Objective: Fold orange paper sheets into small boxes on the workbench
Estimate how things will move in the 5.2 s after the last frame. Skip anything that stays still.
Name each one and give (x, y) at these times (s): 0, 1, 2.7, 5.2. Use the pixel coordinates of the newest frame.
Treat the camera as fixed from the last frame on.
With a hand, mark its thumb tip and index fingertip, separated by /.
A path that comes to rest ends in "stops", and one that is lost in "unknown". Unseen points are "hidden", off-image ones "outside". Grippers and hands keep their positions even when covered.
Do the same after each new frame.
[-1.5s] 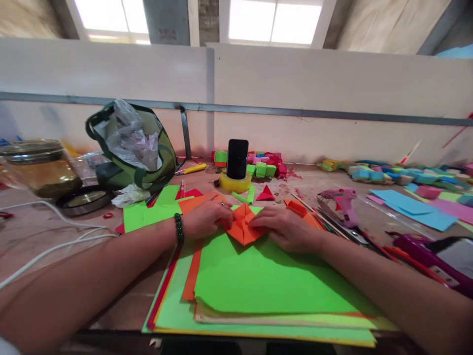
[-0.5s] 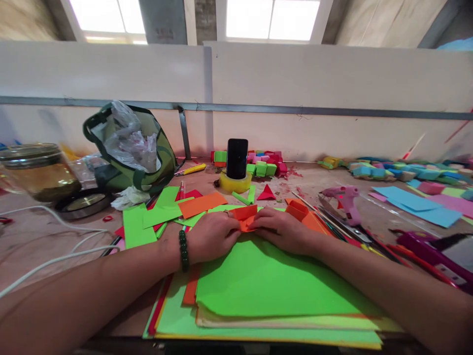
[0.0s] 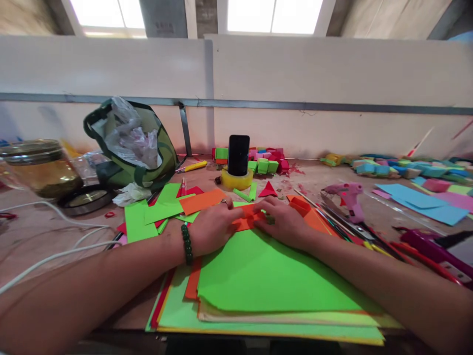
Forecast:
creased orange origami paper: (247, 217) (240, 223) (236, 194) (224, 178)
left hand: (235, 224)/(240, 222) (232, 211)/(230, 212) unknown
right hand: (255, 219)/(253, 214) (257, 218)/(257, 210) (241, 186)/(238, 161) (244, 172)/(252, 173)

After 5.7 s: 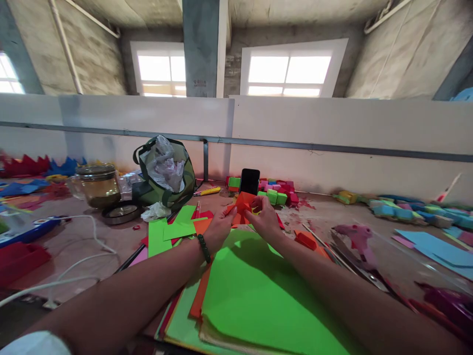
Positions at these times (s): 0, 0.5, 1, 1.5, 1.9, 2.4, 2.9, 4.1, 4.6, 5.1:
creased orange origami paper: (244, 206) (240, 203) (241, 204) (244, 206) (235, 204) (245, 227) (246, 214) (256, 266) (256, 257) (255, 264)
left hand: (242, 205)/(245, 207) (233, 203)/(238, 205) (237, 205)/(241, 207) (242, 207)/(245, 205) (229, 203)/(230, 203) (242, 218)/(239, 215) (245, 219)/(245, 219) (251, 247)/(239, 252) (249, 246)/(248, 250) (248, 247)/(250, 238)
right hand: (245, 210)/(253, 203) (242, 209)/(253, 201) (243, 212)/(250, 209) (245, 209)/(250, 213) (253, 210)/(254, 213) (251, 207)/(247, 202) (250, 208)/(253, 202) (263, 250)/(264, 248) (266, 247)/(265, 242) (261, 254)/(256, 245)

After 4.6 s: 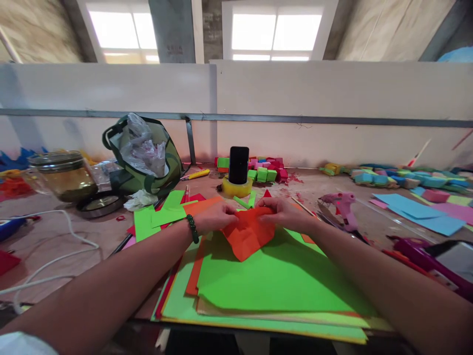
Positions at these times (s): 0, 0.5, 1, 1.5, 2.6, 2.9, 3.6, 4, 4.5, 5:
creased orange origami paper: (248, 232) (248, 239) (249, 230) (248, 233) (254, 247) (251, 246) (249, 240) (244, 209) (247, 216) (250, 231)
left hand: (242, 223)/(240, 227) (240, 224)/(242, 215) (242, 223)/(239, 217) (245, 227)/(246, 226) (246, 233)/(244, 230) (243, 233)/(243, 229) (248, 225)/(251, 231) (236, 203)/(235, 211) (242, 212)/(242, 214) (246, 222)/(248, 225)
right hand: (259, 222)/(257, 217) (254, 229)/(248, 221) (257, 217)/(262, 216) (255, 224)/(258, 217) (258, 224)/(247, 206) (254, 228)/(245, 205) (250, 219)/(247, 203) (253, 212)/(258, 210) (254, 212)/(256, 213) (249, 219)/(248, 212)

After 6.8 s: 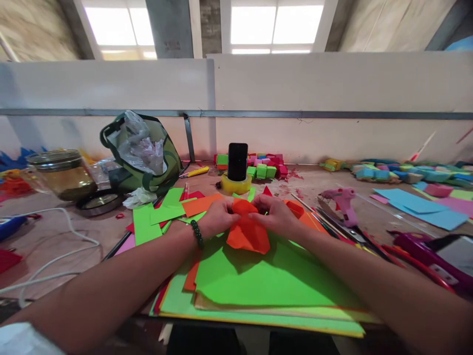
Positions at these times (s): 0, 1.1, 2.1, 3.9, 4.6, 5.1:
creased orange origami paper: (247, 229) (245, 218) (251, 232) (251, 229) (250, 226) (251, 235)

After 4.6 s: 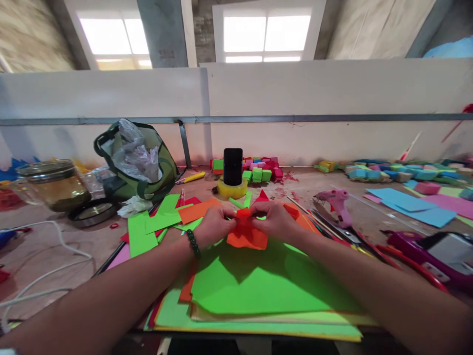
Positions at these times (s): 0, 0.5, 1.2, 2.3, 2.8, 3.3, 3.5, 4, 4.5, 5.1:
creased orange origami paper: (246, 231) (248, 240) (246, 244) (246, 241) (247, 240) (248, 247) (250, 246) (250, 232) (246, 229) (253, 212)
left hand: (236, 224)/(242, 227) (241, 223)/(244, 227) (238, 226)/(244, 225) (237, 225)/(246, 224) (237, 226)/(244, 230) (239, 227)/(242, 233) (241, 229)/(242, 230) (236, 196)/(248, 206) unknown
right hand: (254, 220)/(247, 222) (242, 223)/(245, 225) (244, 223)/(246, 223) (246, 224)/(245, 225) (248, 221)/(244, 225) (252, 228)/(249, 228) (254, 225)/(248, 228) (251, 214)/(249, 217) (255, 219)/(247, 215) (254, 208)/(252, 205)

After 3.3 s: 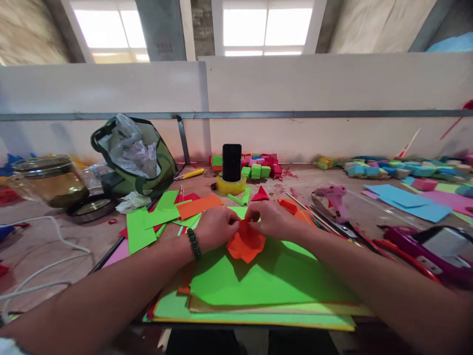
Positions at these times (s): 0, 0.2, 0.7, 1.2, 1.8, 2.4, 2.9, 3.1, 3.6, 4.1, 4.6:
creased orange origami paper: (246, 242) (248, 241) (249, 227) (244, 224) (251, 208) (236, 204) (231, 205) (234, 212) (243, 191) (250, 193) (246, 211)
left hand: (237, 222)/(240, 228) (239, 225)/(240, 226) (234, 192)/(246, 202) unknown
right hand: (250, 224)/(247, 223) (252, 220)/(246, 224) (249, 210)/(247, 213) (254, 214)/(246, 211) (252, 204)/(250, 201) (242, 206)/(242, 198) (248, 206)/(243, 188) (244, 218)/(239, 202) (246, 204)/(250, 207) (243, 210)/(250, 217) (250, 203)/(249, 188)

